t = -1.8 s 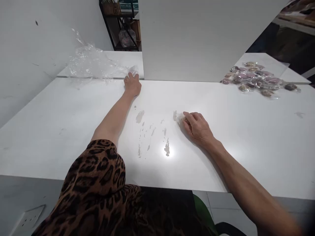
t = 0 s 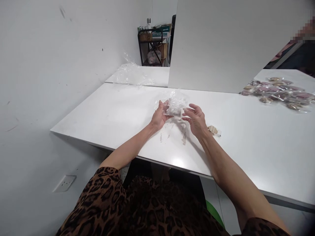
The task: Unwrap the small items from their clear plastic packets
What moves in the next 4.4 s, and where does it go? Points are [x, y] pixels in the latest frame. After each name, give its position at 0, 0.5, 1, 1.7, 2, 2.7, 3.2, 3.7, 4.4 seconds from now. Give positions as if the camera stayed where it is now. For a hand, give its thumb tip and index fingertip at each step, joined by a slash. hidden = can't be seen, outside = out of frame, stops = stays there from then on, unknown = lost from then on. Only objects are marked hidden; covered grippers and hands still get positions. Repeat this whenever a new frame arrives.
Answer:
clear plastic bag: [177, 105] [170, 109] [186, 110] [182, 122] [184, 111] [173, 132] [175, 128] [184, 128] [199, 104]
pink item in small packet: hidden [170, 115] [176, 112] [185, 105] [189, 102] [178, 111] [176, 109] [177, 119] [199, 110]
brown item in small packet: hidden hidden hidden hidden [183, 113] [180, 118] [179, 121] [184, 135] [193, 118]
left hand: [161, 98]/[173, 100] [154, 102]/[163, 100] [146, 102]/[157, 98] [153, 96]/[168, 96] [146, 103]/[153, 100] [174, 111]/[171, 114] [172, 105]/[167, 110] [171, 95]/[173, 99] [191, 63]/[203, 65]
right hand: [184, 109]/[188, 105] [178, 113]/[179, 114] [222, 98]/[216, 100] [175, 115]/[178, 111] [189, 113]/[194, 108] [183, 116]/[180, 111] [180, 115]/[184, 105] [182, 114]/[183, 102] [207, 101]/[209, 101]

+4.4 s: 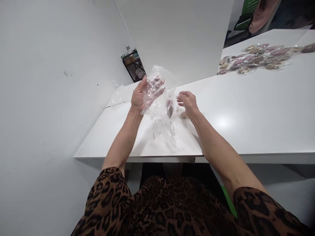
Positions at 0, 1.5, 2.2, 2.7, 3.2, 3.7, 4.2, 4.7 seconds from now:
clear plastic bag: [160, 102] [143, 119] [130, 92] [124, 96] hidden hidden hidden hidden
beige item in small packet: [184, 115] [184, 115] [184, 115] [184, 115] [199, 116] [180, 117] [205, 116] hidden
tan item in small packet: hidden hidden [175, 117] [175, 117] [175, 117] [175, 121] [197, 116] hidden
pink item in small packet: [169, 105] hidden [169, 128] [169, 128] [169, 128] [169, 128] hidden hidden
brown item in small packet: [170, 113] hidden [176, 123] stops
left hand: [144, 76]/[154, 74] [157, 120]/[153, 118] [140, 97]/[136, 94] [168, 122]/[167, 115] [179, 132]/[178, 121] [179, 132]/[178, 120] [178, 131]/[179, 122] [179, 131]/[179, 122]
right hand: [178, 95]/[180, 94] [155, 113]/[157, 111] [157, 108]/[159, 103] [174, 99]/[177, 97] [198, 119]/[202, 114] [179, 117]/[185, 114] [202, 114]/[209, 108] [205, 80]/[210, 81]

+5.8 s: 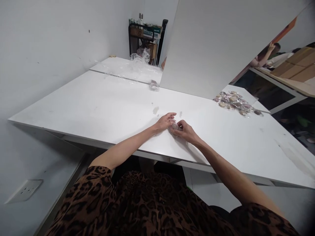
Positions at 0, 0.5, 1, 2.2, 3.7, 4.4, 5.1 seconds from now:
clear plastic bag: [154, 85] [154, 85] [154, 85] [157, 89] [171, 112] [174, 117] [174, 117]
pink item in small packet: [176, 127] [195, 126] hidden hidden hidden hidden hidden
brown item in small packet: [178, 128] [195, 130] hidden hidden hidden hidden hidden
left hand: [174, 123]/[177, 115] [174, 119]/[175, 115] [174, 118]/[175, 115] [164, 108]/[163, 104] [162, 105]/[166, 105] [172, 117]/[170, 114] [161, 100]/[157, 95]
right hand: [171, 130]/[178, 127] [192, 130]/[194, 128] [220, 97]/[227, 101] [160, 87]/[163, 91] [178, 108]/[177, 108] [182, 106]/[179, 111] [183, 109]/[184, 109]

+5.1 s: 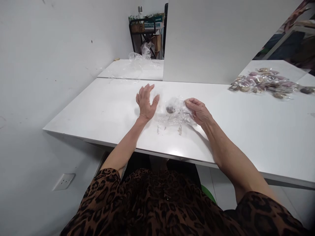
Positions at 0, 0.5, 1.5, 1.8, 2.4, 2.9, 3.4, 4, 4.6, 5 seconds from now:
clear plastic bag: [176, 113] [175, 110] [173, 104] [187, 83] [192, 85] [203, 79] [187, 90] [180, 102] [184, 102] [182, 100]
dark round item in small packet: [170, 109] [174, 106] [181, 99] [188, 94] [195, 96] [211, 88] [200, 94] [197, 100] [195, 105] [187, 109]
brown item in small packet: hidden hidden hidden [202, 105] [213, 108] [241, 104] [239, 111] [235, 114] [231, 118] [202, 118]
left hand: [159, 96]/[155, 92] [150, 90]/[150, 92] [170, 95]/[173, 96] [169, 81]/[170, 87] [186, 102]/[173, 105] [176, 94]/[170, 96] [191, 103]/[179, 99] [200, 73]/[196, 78] [192, 67]/[189, 71] [174, 80]/[174, 83]

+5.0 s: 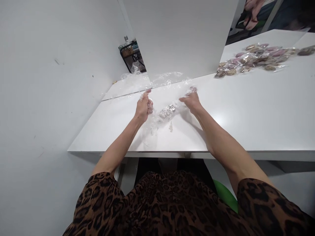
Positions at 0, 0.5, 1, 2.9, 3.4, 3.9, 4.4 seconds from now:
clear plastic bag: [165, 102] [153, 118] [148, 119] [126, 71] [130, 74] [113, 79] [107, 91]
brown item in small packet: [164, 113] [184, 120] stops
left hand: [148, 89]/[152, 90] [141, 106]/[145, 106] unknown
right hand: [177, 98]/[184, 87] [176, 93]/[174, 79] [157, 132]/[159, 128] [149, 85]/[156, 88] [139, 97]/[144, 91] [173, 98]/[176, 95] [174, 102]/[176, 97]

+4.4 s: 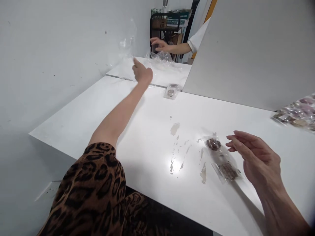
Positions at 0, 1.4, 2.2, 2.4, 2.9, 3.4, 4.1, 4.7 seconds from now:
clear plastic bag: [172, 91] [209, 137] [225, 154] [232, 149] [232, 133] [238, 142] [204, 162] [191, 159]
left hand: [150, 65]/[142, 60] [213, 134]/[222, 138] [230, 181]/[230, 166] [230, 165]/[233, 157] [223, 157]/[224, 136] [214, 132]/[226, 142] [225, 150]/[227, 145] [217, 137]/[218, 136]
right hand: [233, 141]/[236, 133] [250, 159]/[242, 154] outside/[288, 131] outside/[300, 133] [296, 143]/[244, 132] [254, 148]/[264, 137] [250, 140]/[256, 135] [249, 145]/[232, 135]

